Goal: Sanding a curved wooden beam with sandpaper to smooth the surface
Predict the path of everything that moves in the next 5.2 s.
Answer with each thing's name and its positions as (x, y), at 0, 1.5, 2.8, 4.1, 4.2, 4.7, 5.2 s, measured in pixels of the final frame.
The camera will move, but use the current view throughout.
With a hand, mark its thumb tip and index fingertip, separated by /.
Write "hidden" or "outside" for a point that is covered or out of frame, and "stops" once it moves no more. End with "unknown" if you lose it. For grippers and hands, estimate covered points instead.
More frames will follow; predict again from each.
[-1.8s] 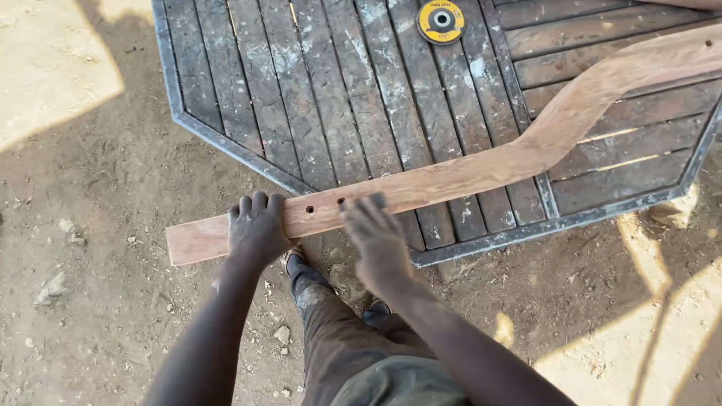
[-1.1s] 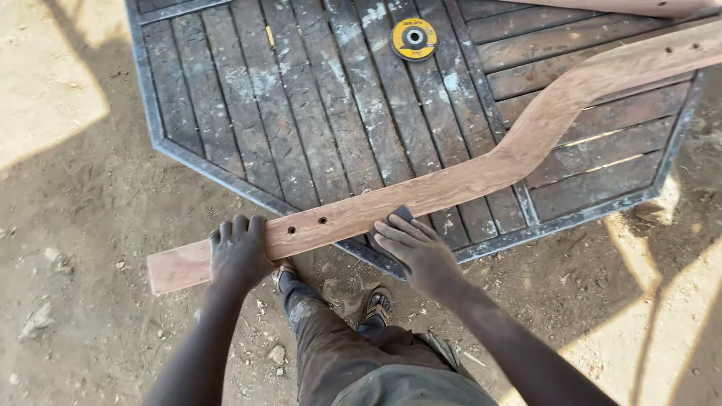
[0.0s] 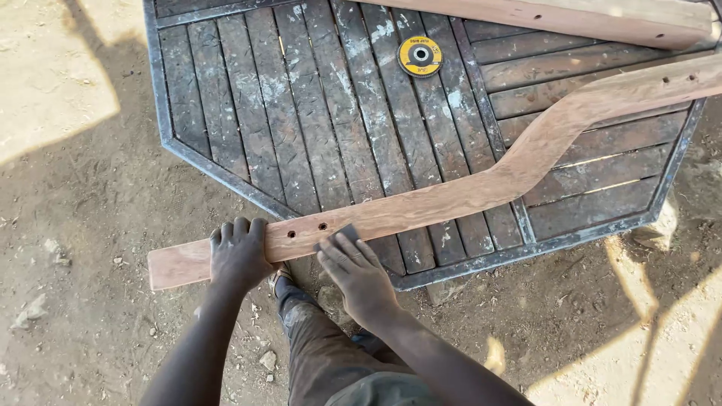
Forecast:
curved wooden beam: (528, 161) (516, 164) (398, 189) (385, 207) (389, 193) (396, 194) (405, 193)
dark sandpaper piece: (342, 238) (489, 195) (163, 261) (167, 275) (195, 266) (145, 288) hidden
left hand: (278, 268)/(263, 228) (274, 267)/(260, 229) (164, 288)/(160, 249) (168, 295)/(162, 249) (163, 295)/(158, 250) (162, 294)/(160, 250) (209, 280)/(223, 277)
right hand: (343, 281)/(319, 254) (477, 222)/(468, 197) (181, 300)/(142, 276) (180, 315)/(144, 291) (211, 304)/(173, 284) (122, 314)/(131, 311) (196, 290)/(189, 268)

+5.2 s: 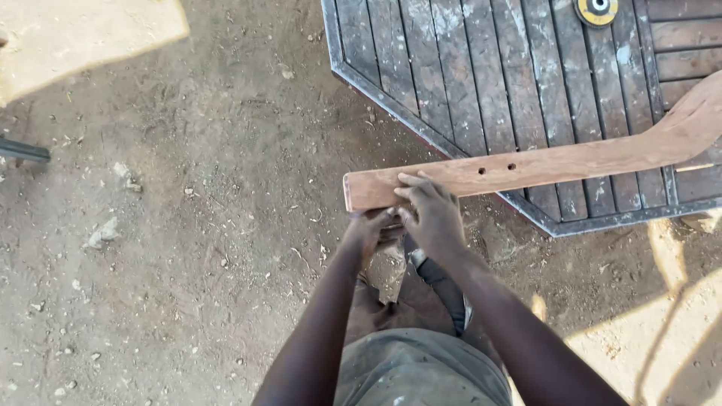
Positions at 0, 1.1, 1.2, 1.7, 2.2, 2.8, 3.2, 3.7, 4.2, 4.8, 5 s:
curved wooden beam: (680, 133) hidden hidden hidden (365, 42) (526, 82) (608, 102) (680, 94) (638, 41) (621, 26) (616, 33)
dark sandpaper piece: hidden (356, 226) (356, 226) (368, 229) (309, 163) (426, 72) (478, 74) (527, 68) (479, 76) (490, 85) (374, 46)
left hand: (395, 208)/(393, 208) (351, 259)/(351, 265) (358, 243)/(355, 248) (365, 235)/(365, 237) (300, 163)/(297, 159) (407, 79)/(400, 71) (483, 54)/(477, 44) (374, 25)/(363, 20) (341, 4)/(335, 26) (335, 6)/(333, 12) (336, 6)/(335, 12)

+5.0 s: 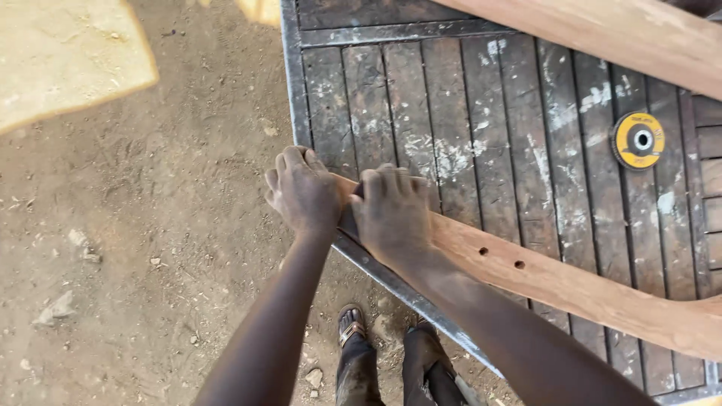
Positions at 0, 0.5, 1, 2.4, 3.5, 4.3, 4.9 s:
curved wooden beam: (694, 327) (683, 328) outside (547, 300) (707, 339) outside outside
dark sandpaper piece: (354, 220) (424, 247) (577, 306) (443, 228) (427, 236) (408, 228) (703, 332)
left hand: (308, 155)/(307, 158) (310, 157)/(310, 162) (308, 154)/(312, 163) (315, 167)/(310, 173) (318, 163)/(311, 172) (309, 173)/(306, 166) (500, 222)/(472, 226)
right hand: (353, 203)/(367, 182) (409, 227)/(424, 224) (585, 291)/(575, 294) (438, 205)/(453, 200) (426, 221)/(432, 216) (413, 210)/(425, 201) (701, 317)/(710, 312)

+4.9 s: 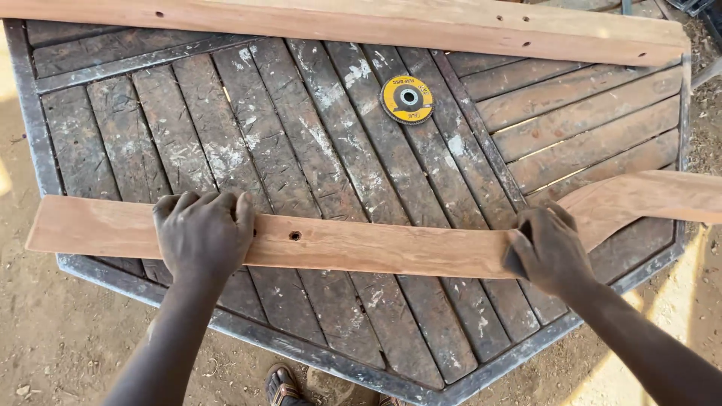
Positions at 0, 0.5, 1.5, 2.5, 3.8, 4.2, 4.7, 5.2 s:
curved wooden beam: (587, 220) (570, 231) (560, 233) (563, 240) (561, 238) (545, 245) (556, 253) (434, 286)
dark sandpaper piece: (518, 250) (315, 242) (377, 260) (426, 265) (430, 260) (569, 229) (564, 226) (462, 264)
left hand: (248, 198)/(234, 213) (234, 203)/(227, 218) (234, 205)/(226, 215) (233, 203)/(226, 214) (226, 208)/(220, 225) (234, 209)/(228, 221) (498, 289)/(496, 234) (379, 344)/(373, 268)
right hand: (508, 236)/(521, 229) (305, 221)/(320, 206) (365, 235)/(380, 208) (411, 254)/(421, 220) (414, 246)/(436, 208) (569, 208)/(579, 204) (560, 211)/(576, 201) (461, 252)/(477, 247)

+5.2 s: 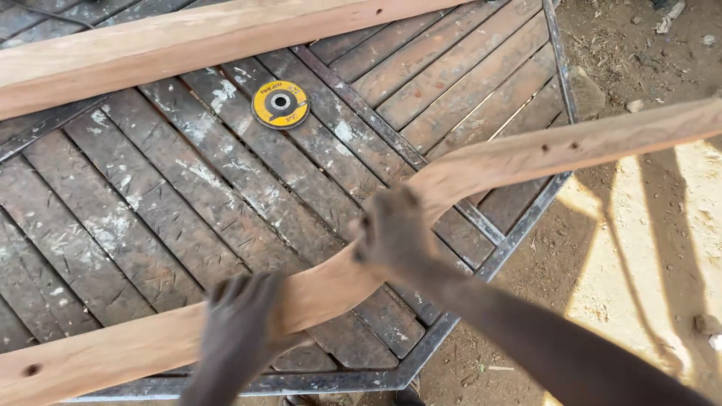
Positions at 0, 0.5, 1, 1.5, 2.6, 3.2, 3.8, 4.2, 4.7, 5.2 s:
curved wooden beam: (352, 271) (343, 279) (349, 267) (331, 285) (346, 279) (345, 279) (343, 279) (336, 276) (336, 280) (345, 273)
dark sandpaper piece: (363, 242) (430, 209) (262, 315) (344, 261) (436, 217) (406, 223) (578, 177) (437, 209) (370, 217) (451, 182)
left hand: (315, 345)/(286, 276) (216, 283)/(214, 304) (201, 285)/(205, 301) (202, 284)/(201, 294) (203, 292)/(205, 297) (201, 293)/(204, 297) (208, 298)/(207, 301) (199, 300)/(200, 301) stops
right hand: (359, 232)/(372, 221) (416, 206)/(426, 174) (244, 302)/(255, 281) (332, 240)/(348, 228) (448, 197)/(452, 186) (400, 215)/(419, 201) (592, 147)/(603, 145) (433, 190)/(443, 171) (364, 195)/(375, 196) (413, 153)/(435, 142)

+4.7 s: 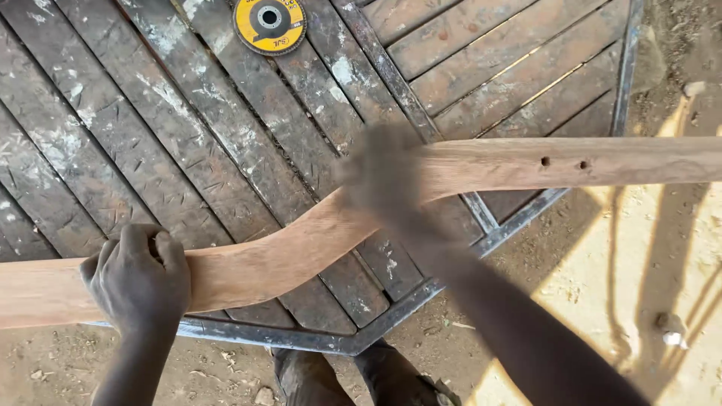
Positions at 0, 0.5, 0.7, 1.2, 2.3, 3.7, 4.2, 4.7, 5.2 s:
curved wooden beam: (307, 242) (314, 241) (306, 247) (308, 246) (302, 261) (316, 243) (333, 241) (404, 196) (463, 184)
dark sandpaper piece: (352, 186) (453, 160) (364, 176) (466, 145) (267, 220) (595, 171) (627, 175) (693, 161) (649, 159)
left hand: (156, 241)/(160, 242) (157, 243)/(154, 241) (161, 244)/(158, 239) (163, 245)/(155, 240) (259, 254)/(253, 246) (416, 226)/(376, 167) (455, 175)/(414, 161) (467, 141)/(442, 163) (567, 139)/(545, 154)
right hand: (350, 159)/(362, 163) (417, 119)/(446, 109) (345, 147)/(372, 126) (477, 116)/(504, 106) (258, 190)/(278, 177) (570, 154)/(580, 154) (647, 146)/(664, 144) (716, 135)/outside (650, 132)/(658, 125)

